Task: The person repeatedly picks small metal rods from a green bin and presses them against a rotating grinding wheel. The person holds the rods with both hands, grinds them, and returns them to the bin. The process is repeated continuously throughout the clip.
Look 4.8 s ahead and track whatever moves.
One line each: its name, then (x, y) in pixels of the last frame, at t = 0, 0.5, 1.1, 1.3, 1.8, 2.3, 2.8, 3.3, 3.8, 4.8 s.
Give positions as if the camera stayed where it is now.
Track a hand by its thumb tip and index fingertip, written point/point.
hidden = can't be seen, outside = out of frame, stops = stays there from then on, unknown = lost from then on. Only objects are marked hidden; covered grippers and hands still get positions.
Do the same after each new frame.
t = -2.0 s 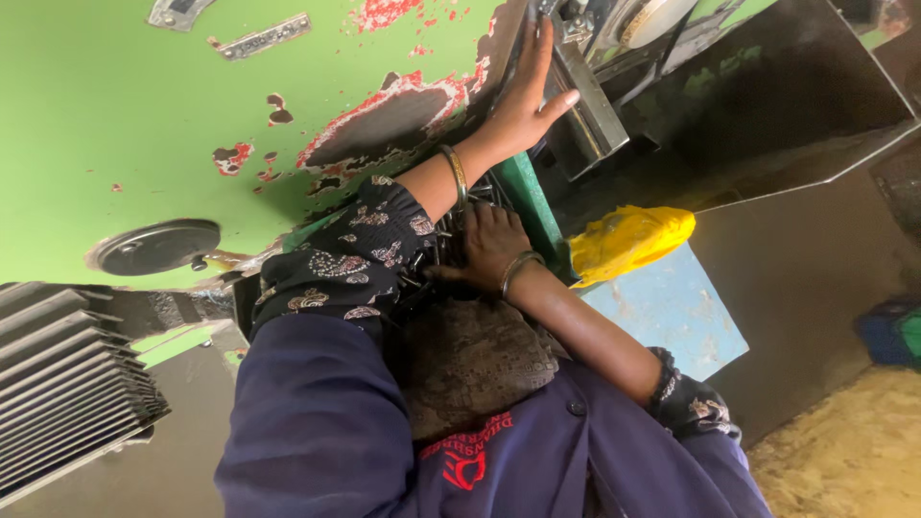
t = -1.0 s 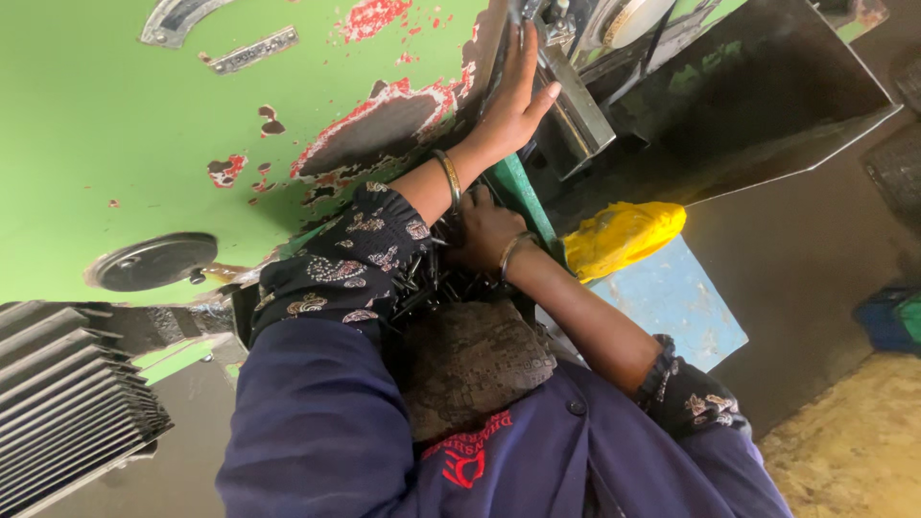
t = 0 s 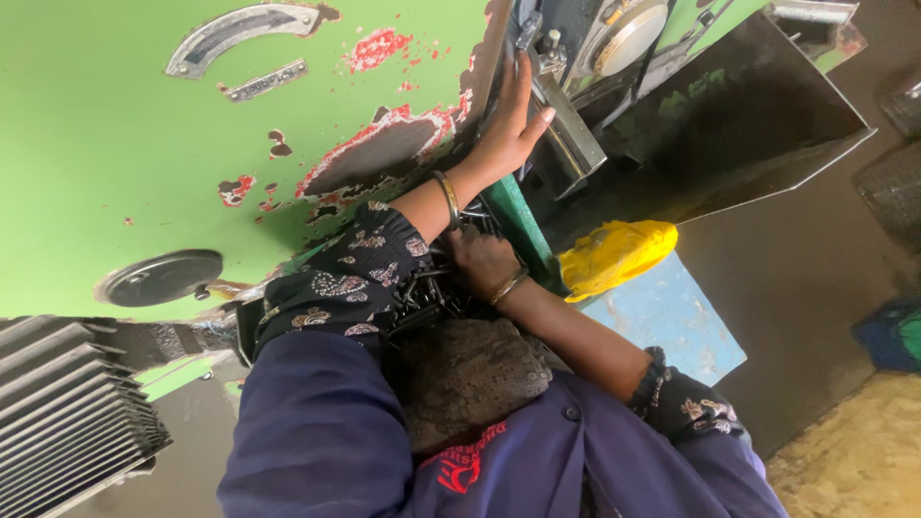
bunch of small metal rods: hidden (482, 239) (472, 240) (479, 257) (499, 250) (610, 190) (596, 198) (592, 200) (597, 204) (589, 204)
left hand: (549, 114)/(521, 56) (551, 114)/(523, 53) (553, 113)/(524, 51) (554, 114)/(524, 52) (550, 115)/(522, 54) (541, 122)/(503, 54) (549, 165)/(496, 58) (531, 121)/(497, 58) (538, 133)/(501, 56) (529, 121)/(500, 60)
right hand: (459, 248)/(457, 227) (481, 262)/(468, 229) (450, 242)/(442, 230) (478, 286)/(469, 243) (491, 273)/(487, 273) (617, 180)/(605, 187) (592, 195)/(585, 197) (597, 180)/(586, 178) (592, 194)/(588, 175) (590, 188)/(585, 182)

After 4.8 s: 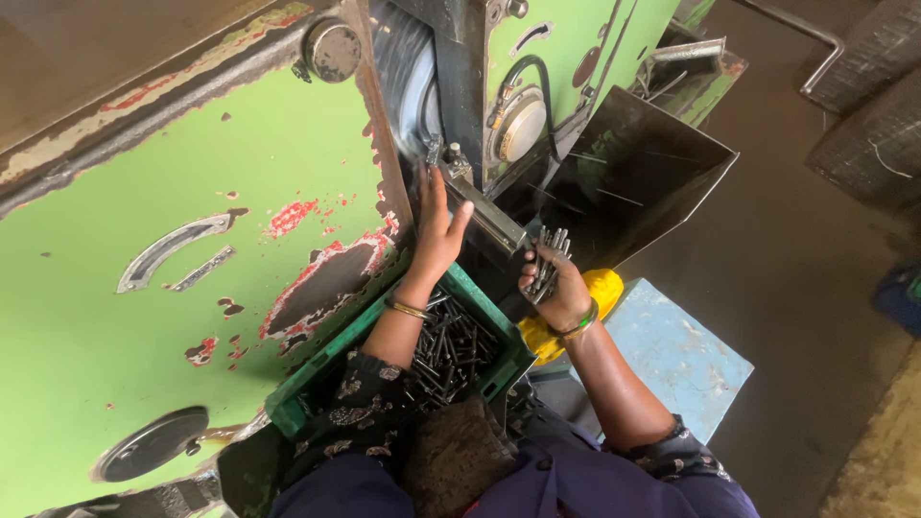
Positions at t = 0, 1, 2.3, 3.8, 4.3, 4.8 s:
left hand: (471, 206)/(433, 163) (474, 208)/(434, 165) (493, 227)/(432, 164) (485, 208)/(436, 162) (490, 221)/(436, 164) (477, 207)/(435, 165)
right hand: (543, 248)/(538, 244) (556, 256)/(534, 238) (561, 241)/(548, 233) (556, 241)/(552, 226) (562, 239)/(550, 242) (560, 250)/(543, 250)

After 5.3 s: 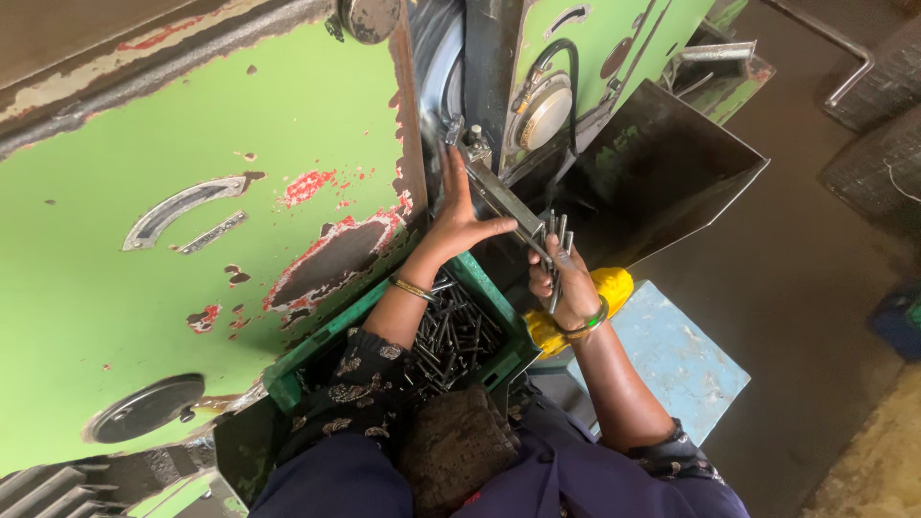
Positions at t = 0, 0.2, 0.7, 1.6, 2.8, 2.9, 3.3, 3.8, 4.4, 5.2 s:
bunch of small metal rods: (555, 252) (561, 250) (565, 250) (559, 253) (557, 254) (557, 256) (569, 244) (562, 197) (561, 235) (563, 242)
left hand: (513, 226)/(449, 146) (494, 198)/(450, 147) (515, 228)/(450, 147) (486, 189)/(450, 146) (506, 211)/(449, 146) (508, 223)/(450, 149) (482, 182)/(449, 141) (495, 198)/(450, 143) (515, 219)/(449, 145) (511, 224)/(446, 149)
right hand: (557, 238)/(545, 240) (562, 236)/(551, 229) (563, 238)/(556, 221) (559, 245)/(549, 223) (543, 247)/(543, 240) (544, 249)/(542, 242) (571, 213)/(565, 217) (549, 181)/(546, 181) (566, 241)/(551, 250) (557, 240)/(545, 219)

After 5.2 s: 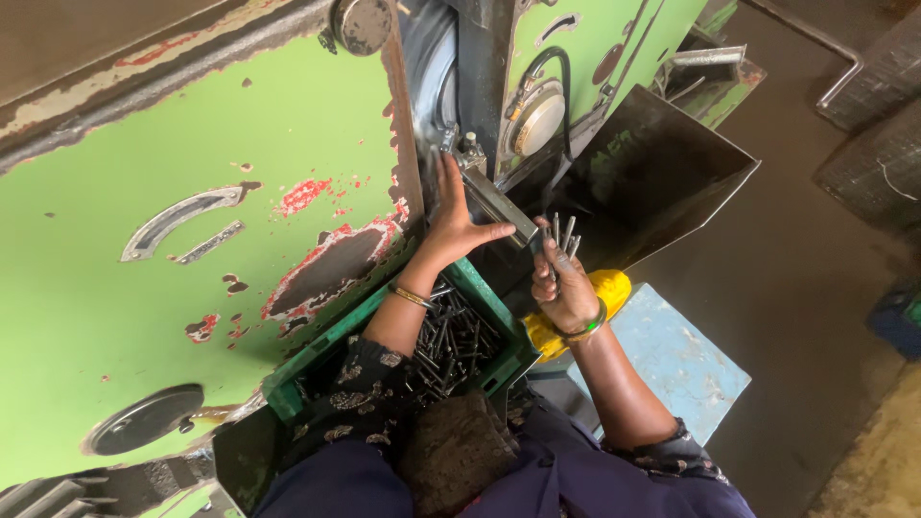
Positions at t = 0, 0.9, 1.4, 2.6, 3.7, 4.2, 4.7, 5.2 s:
left hand: (507, 229)/(442, 156) (482, 194)/(444, 153) (486, 199)/(445, 154) (484, 194)/(445, 150) (509, 230)/(444, 156) (488, 203)/(446, 154) (512, 231)/(442, 153) (488, 201)/(445, 155)
right hand: (554, 244)/(542, 224) (554, 246)/(548, 253) (553, 245)/(549, 245) (567, 241)/(557, 242) (562, 239)/(546, 229) (558, 249)/(543, 222) (544, 249)/(534, 242) (554, 244)/(544, 223)

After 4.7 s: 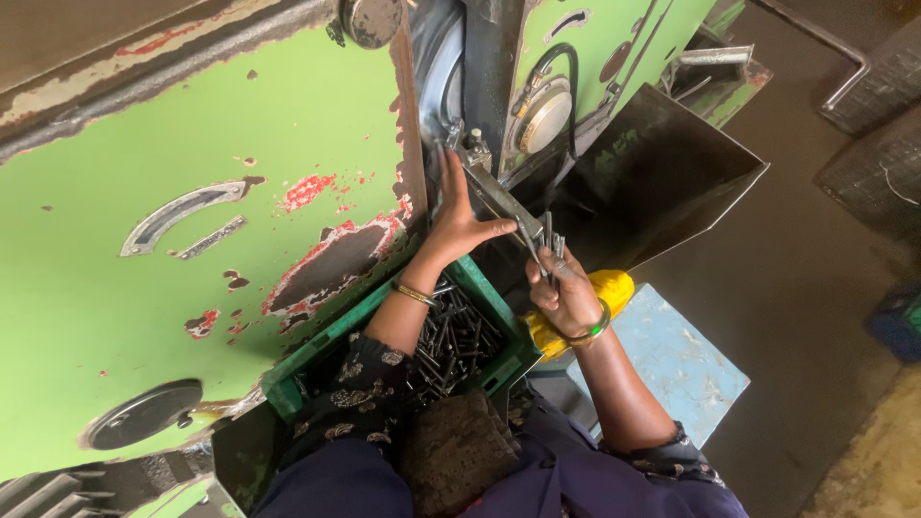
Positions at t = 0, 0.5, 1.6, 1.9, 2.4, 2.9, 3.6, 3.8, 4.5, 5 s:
left hand: (514, 229)/(445, 149) (491, 199)/(448, 150) (487, 194)/(447, 149) (515, 231)/(444, 148) (493, 203)/(448, 150) (512, 231)/(446, 154) (488, 192)/(448, 148) (510, 225)/(449, 153) (512, 225)/(445, 151) (497, 205)/(447, 150)
right hand: (547, 248)/(536, 240) (556, 243)/(547, 221) (573, 246)/(555, 219) (557, 244)/(541, 222) (559, 239)/(542, 219) (557, 242)/(539, 221) (558, 241)/(553, 252) (549, 252)/(548, 254) (558, 244)/(564, 216) (567, 248)/(567, 233)

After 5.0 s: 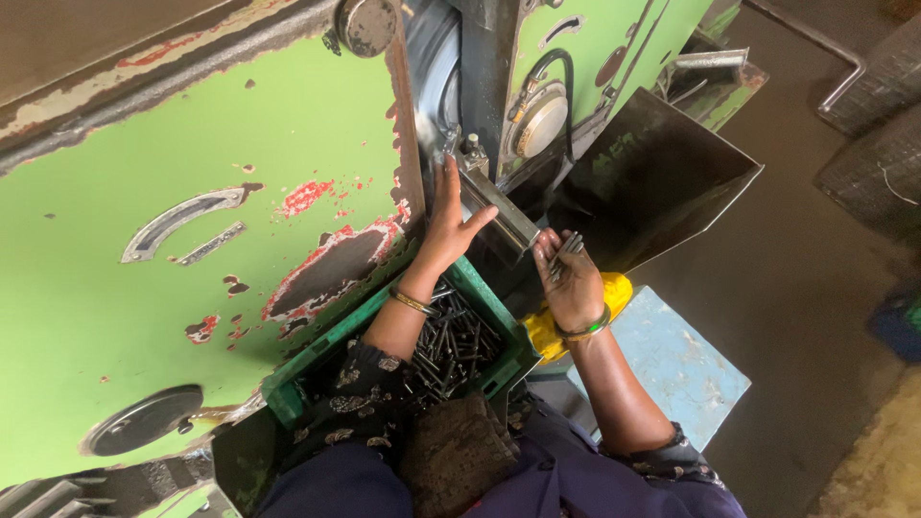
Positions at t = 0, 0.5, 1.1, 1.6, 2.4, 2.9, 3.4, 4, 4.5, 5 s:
bunch of small metal rods: (564, 252) (553, 246) (545, 260) (551, 261) (534, 271) (551, 262) (552, 257) (552, 263) (528, 251) hidden
left hand: (496, 209)/(446, 155) (490, 198)/(445, 151) (513, 238)/(445, 156) (504, 220)/(444, 158) (483, 195)/(446, 152) (498, 212)/(446, 155) (515, 236)/(447, 157) (488, 203)/(447, 156) (511, 234)/(444, 157) (491, 200)/(444, 154)
right hand: (566, 251)/(566, 236) (570, 252)/(549, 226) (556, 245)/(532, 226) (558, 243)/(543, 220) (560, 244)/(552, 252) (556, 245)/(549, 250) (563, 242)/(548, 227) (574, 241)/(559, 241) (548, 257)/(544, 252) (548, 252)/(542, 250)

